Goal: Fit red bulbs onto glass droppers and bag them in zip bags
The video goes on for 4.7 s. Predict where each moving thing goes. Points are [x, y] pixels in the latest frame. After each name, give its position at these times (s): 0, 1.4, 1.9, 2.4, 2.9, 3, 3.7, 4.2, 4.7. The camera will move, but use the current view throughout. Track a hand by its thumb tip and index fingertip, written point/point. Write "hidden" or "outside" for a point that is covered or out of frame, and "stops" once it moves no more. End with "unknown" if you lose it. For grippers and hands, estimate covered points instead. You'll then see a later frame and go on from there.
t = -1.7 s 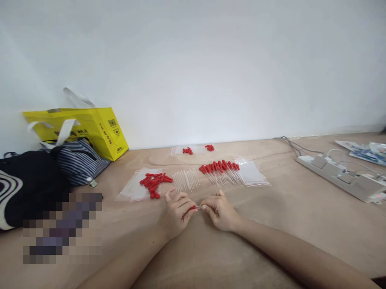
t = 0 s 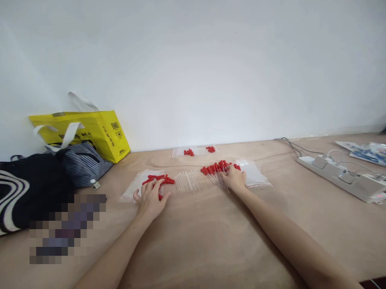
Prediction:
red rubber bulb: hidden [155, 192] [158, 196] [192, 208] [192, 208] [189, 202] [189, 205] [191, 209] [191, 210]
glass dropper tube: hidden hidden [196, 181] [207, 179] [208, 201] [206, 201] [201, 205] [201, 207] [201, 209]
left hand: [166, 192]/[163, 181] [163, 190]/[159, 189] [162, 197]/[163, 197] [187, 210]/[189, 211] [192, 208]/[193, 207] [191, 204]/[193, 204] [193, 204]/[194, 208] [195, 208]/[195, 212] [195, 210]/[196, 214]
right hand: [222, 172]/[226, 170] [208, 179]/[213, 182] [198, 175]/[201, 178] [209, 180]/[208, 182] [215, 203]/[209, 203] [213, 204]/[207, 204] [209, 208]/[203, 210] [210, 208]/[203, 211] [205, 208]/[200, 211]

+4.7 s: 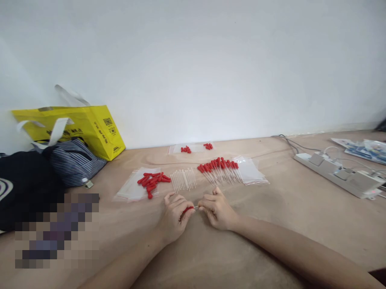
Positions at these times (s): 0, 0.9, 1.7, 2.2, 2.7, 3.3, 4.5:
red rubber bulb: [188, 209] [211, 166] hidden hidden hidden hidden hidden
glass dropper tube: [198, 208] [216, 175] hidden hidden hidden hidden hidden
red rubber bulb: hidden hidden [147, 189] [186, 203] [186, 200] [188, 206] [188, 209]
glass dropper tube: hidden hidden [193, 179] [204, 187] [199, 199] [198, 204] [198, 207]
left hand: [192, 209]/[193, 213] [162, 191]/[156, 185] [149, 190]/[150, 187] [182, 202]/[188, 201] [189, 200]/[190, 200] [190, 206]/[193, 208] [192, 208]/[193, 212]
right hand: [202, 207]/[198, 210] [216, 170]/[216, 169] [193, 174]/[196, 177] [210, 188]/[205, 188] [206, 202]/[201, 204] [210, 206]/[203, 208] [202, 207]/[199, 212]

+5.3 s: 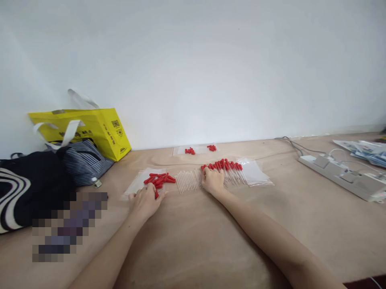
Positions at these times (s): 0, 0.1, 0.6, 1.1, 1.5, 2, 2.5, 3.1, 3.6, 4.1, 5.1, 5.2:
red rubber bulb: [156, 193] [156, 194] [171, 193] [187, 199] [193, 201] [192, 205] [195, 210] [191, 205] [216, 168] hidden hidden hidden
glass dropper tube: hidden hidden [197, 179] [206, 185] [205, 200] [203, 204] [204, 209] [201, 205] [221, 177] hidden hidden hidden
red rubber bulb: hidden hidden hidden hidden hidden hidden hidden hidden hidden [157, 186] [171, 191] [187, 197]
glass dropper tube: hidden hidden hidden hidden hidden hidden hidden hidden hidden hidden [201, 178] [207, 190]
left hand: [165, 191]/[155, 194] [163, 190]/[156, 193] [171, 194]/[170, 194] [188, 201]/[190, 201] [194, 203]/[197, 203] [195, 204]/[197, 208] [198, 211]/[199, 216] [194, 204]/[196, 205] [165, 187]/[162, 178] [161, 185]/[158, 182] [173, 188]/[176, 188] [185, 196]/[185, 196]
right hand: [206, 176]/[205, 175] [205, 176]/[204, 175] [199, 176]/[203, 177] [210, 187]/[208, 189] [214, 204]/[208, 204] [211, 207]/[205, 209] [210, 209]/[206, 212] [209, 206]/[205, 207] [221, 172]/[220, 174] [213, 173]/[214, 173] [210, 182]/[208, 182] [216, 190]/[211, 190]

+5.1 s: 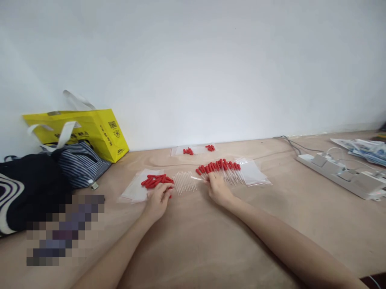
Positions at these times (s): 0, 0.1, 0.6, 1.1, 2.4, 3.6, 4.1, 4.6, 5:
red rubber bulb: [169, 193] [185, 198] [193, 206] [188, 200] [189, 203] hidden hidden hidden hidden
glass dropper tube: [199, 179] [205, 191] [204, 200] [200, 201] [199, 204] hidden hidden hidden hidden
red rubber bulb: hidden hidden hidden hidden hidden [180, 197] [184, 202] [188, 199] [189, 200]
glass dropper tube: hidden hidden hidden hidden hidden [192, 180] [194, 172] [201, 199] [200, 201]
left hand: [171, 189]/[174, 189] [182, 197]/[183, 197] [192, 205]/[195, 205] [190, 200]/[192, 201] [187, 203]/[195, 196] [176, 199]/[179, 197] [186, 203]/[187, 203] [188, 201]/[191, 199] [190, 202]/[193, 201]
right hand: [208, 183]/[206, 183] [214, 191]/[209, 191] [214, 203]/[209, 205] [209, 204]/[204, 206] [202, 205]/[199, 205] [193, 179]/[198, 178] [197, 176]/[197, 177] [212, 203]/[204, 201] [207, 205]/[201, 205]

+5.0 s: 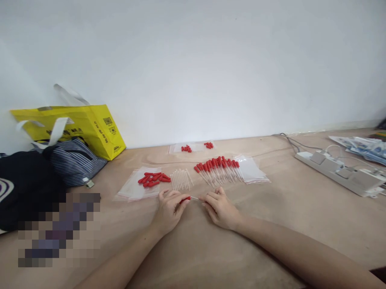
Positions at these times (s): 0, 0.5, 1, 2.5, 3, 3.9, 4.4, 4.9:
red rubber bulb: [186, 198] [184, 204] [185, 202] [183, 190] [194, 169] [189, 170] stops
glass dropper tube: [197, 199] [195, 202] [195, 202] [195, 193] [199, 178] [197, 179] stops
red rubber bulb: hidden hidden hidden hidden [151, 185] [186, 197] [187, 198] [184, 197]
glass dropper tube: hidden hidden hidden hidden hidden [194, 175] [200, 197] [194, 198]
left hand: [187, 200]/[190, 199] [189, 204]/[191, 205] [189, 202]/[191, 205] [178, 195]/[182, 186] [155, 184]/[155, 179] [184, 198]/[188, 196] [187, 199]/[190, 198] [186, 196]/[188, 198]
right hand: [205, 204]/[199, 203] [210, 203]/[199, 204] [209, 207]/[198, 205] [202, 195]/[198, 195] [199, 176]/[199, 177] [201, 178]/[200, 179] [215, 201]/[202, 196] [204, 204]/[194, 199]

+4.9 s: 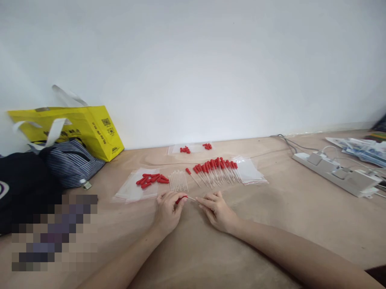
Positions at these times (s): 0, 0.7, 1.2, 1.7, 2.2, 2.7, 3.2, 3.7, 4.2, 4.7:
red rubber bulb: [182, 198] [187, 206] [188, 208] [186, 202] [194, 170] hidden hidden hidden hidden hidden
glass dropper tube: [193, 199] [197, 204] [198, 207] [195, 202] [199, 179] hidden hidden hidden hidden hidden
red rubber bulb: hidden hidden hidden hidden hidden [145, 184] [177, 196] [187, 201] [185, 199] [188, 208]
glass dropper tube: hidden hidden hidden hidden hidden [185, 181] [185, 178] [203, 197] [196, 201] [198, 205]
left hand: [185, 197]/[187, 199] [190, 206]/[191, 209] [191, 207]/[192, 211] [189, 201]/[190, 201] [153, 187]/[151, 182] [147, 184]/[149, 183] [176, 198]/[180, 196] [188, 202]/[191, 202] [187, 200]/[189, 202] [190, 207]/[192, 210]
right hand: [203, 205]/[193, 200] [207, 205]/[200, 207] [203, 205]/[200, 209] [200, 204]/[196, 204] [199, 176]/[199, 176] [187, 179]/[190, 181] [189, 177]/[191, 180] [211, 200]/[203, 199] [204, 205]/[197, 204] [207, 204]/[202, 208]

